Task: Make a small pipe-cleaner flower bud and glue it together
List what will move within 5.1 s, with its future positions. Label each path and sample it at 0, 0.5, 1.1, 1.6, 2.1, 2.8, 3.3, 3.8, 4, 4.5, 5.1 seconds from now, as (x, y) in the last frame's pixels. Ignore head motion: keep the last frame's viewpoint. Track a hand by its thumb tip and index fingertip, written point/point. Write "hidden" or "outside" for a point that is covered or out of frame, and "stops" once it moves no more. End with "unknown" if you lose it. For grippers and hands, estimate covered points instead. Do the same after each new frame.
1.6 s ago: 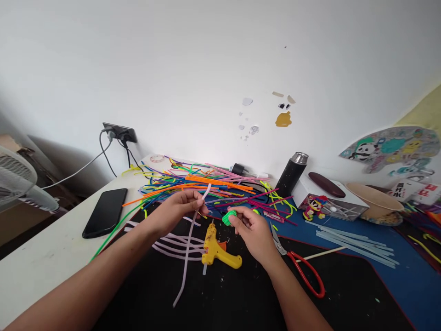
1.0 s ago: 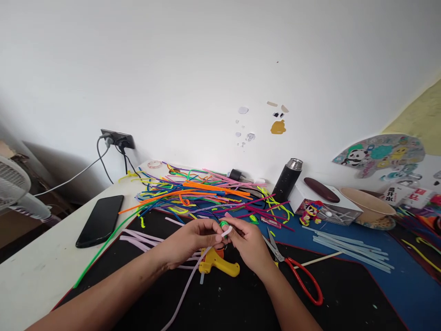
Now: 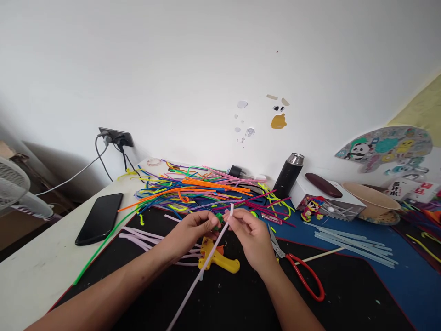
pale pink pipe cleaner: (205, 266) (253, 263) (252, 265) (245, 267) (214, 270) (212, 274) (245, 275) (246, 275) (246, 277) (229, 273) (228, 273)
small green pipe-cleaner bud: (217, 223) (216, 212) (207, 210) (203, 222) (204, 212) (205, 209) (214, 219) (215, 220) (215, 221) (201, 222) (203, 224)
left hand: (222, 219)/(216, 229) (217, 213)/(214, 218) (211, 213)/(210, 207) (205, 226)/(210, 222) (206, 210)/(207, 204) (204, 206)/(202, 202) (214, 218)/(210, 213) (217, 223)/(216, 212) (216, 221)/(214, 217) (202, 223)/(208, 221) (205, 208)/(205, 202)
right hand: (228, 216)/(225, 222) (235, 210)/(232, 219) (234, 210)/(232, 218) (230, 214)/(229, 222) (238, 209)/(235, 217) (235, 211)/(232, 221) (225, 216)/(226, 226) (217, 223)/(215, 225) (217, 223)/(216, 227) (228, 213)/(224, 225) (231, 211)/(223, 227)

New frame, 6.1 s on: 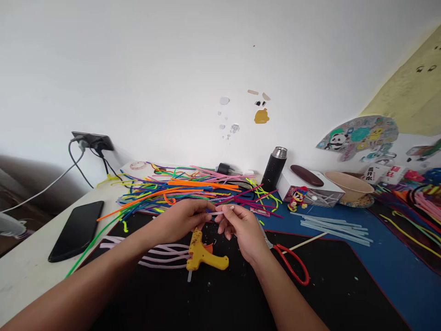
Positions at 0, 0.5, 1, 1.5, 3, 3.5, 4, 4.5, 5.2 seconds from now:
pale pink pipe cleaner: (213, 214) (215, 211) (217, 209) (218, 204) (216, 200) (210, 207) stops
left hand: (213, 215)/(218, 218) (215, 212)/(214, 216) (217, 209)/(212, 216) (217, 203)/(213, 210) (218, 199)/(212, 210) (210, 204)/(205, 215) (204, 207)/(202, 212) stops
right hand: (222, 205)/(216, 210) (225, 204)/(221, 205) (219, 207)/(218, 209) (220, 201)/(220, 205) (219, 199)/(217, 202) (213, 203)/(214, 208) (211, 208)/(211, 212) (213, 209)/(212, 210) (214, 209)/(213, 213)

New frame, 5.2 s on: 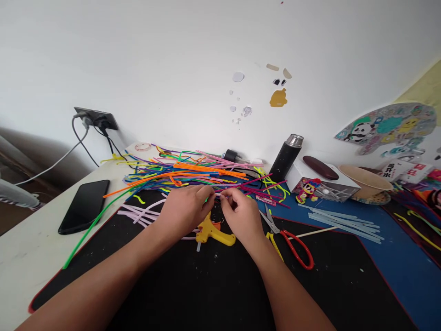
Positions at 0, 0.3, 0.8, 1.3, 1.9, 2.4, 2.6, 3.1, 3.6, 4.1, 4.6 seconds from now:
left hand: (212, 194)/(208, 199) (214, 200)/(213, 203) (225, 202)/(223, 210) (216, 194)/(214, 200) (213, 190)/(214, 196) (211, 191)/(212, 196) (213, 193)/(213, 201) (215, 197)/(214, 206) (209, 195)/(209, 197) (211, 197)/(214, 199) (218, 190)/(210, 193)
right hand: (222, 196)/(220, 199) (226, 197)/(224, 201) (225, 196)/(225, 201) (221, 196)/(220, 200) (221, 192)/(221, 198) (219, 193)/(219, 197) (219, 194)/(218, 197) (218, 194)/(219, 198) (218, 196)/(219, 202) (213, 205)/(215, 210) (218, 192)/(221, 197)

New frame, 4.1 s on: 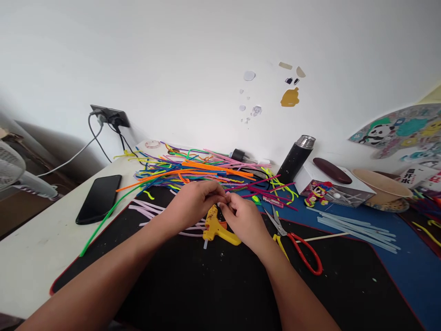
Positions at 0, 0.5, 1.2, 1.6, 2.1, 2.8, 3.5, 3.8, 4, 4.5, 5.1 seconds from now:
pale pink pipe cleaner: (223, 200) (223, 192) (224, 196) (224, 198) (144, 194) (225, 194) (225, 196) (224, 199) (222, 202) (223, 198) (225, 193)
left hand: (219, 195)/(221, 198) (226, 189)/(219, 192) (224, 196)/(222, 198) (220, 195)/(220, 198) (215, 197)/(218, 203) (221, 194)/(220, 200) (223, 195)/(220, 200) (219, 196)/(220, 201) (216, 196)/(218, 202) (219, 196)/(219, 201) (223, 193)/(220, 199)
right hand: (221, 203)/(223, 208) (227, 191)/(228, 197) (227, 192)/(229, 198) (226, 198)/(227, 203) (224, 207)/(222, 209) (228, 192)/(230, 198) (226, 194)/(228, 199) (225, 200)/(226, 202) (224, 204)/(225, 207) (225, 197)/(226, 202) (227, 193)/(228, 197)

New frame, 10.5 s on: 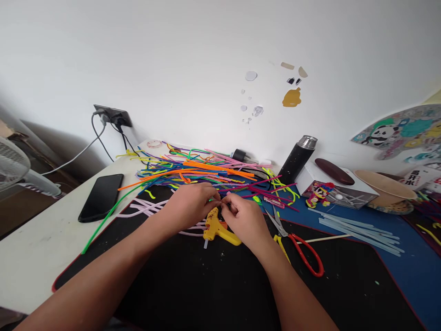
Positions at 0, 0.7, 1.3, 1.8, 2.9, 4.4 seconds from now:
pale pink pipe cleaner: (222, 202) (226, 193) stops
left hand: (218, 201)/(218, 203) (228, 195)/(221, 197) (226, 193)/(221, 199) (227, 197)/(223, 201) (227, 194)/(220, 198) (226, 194)/(222, 199)
right hand: (223, 206)/(222, 210) (229, 192)/(227, 195) (229, 192)/(228, 196) (228, 193)/(229, 201) (228, 191)/(228, 196) (228, 193)/(228, 197)

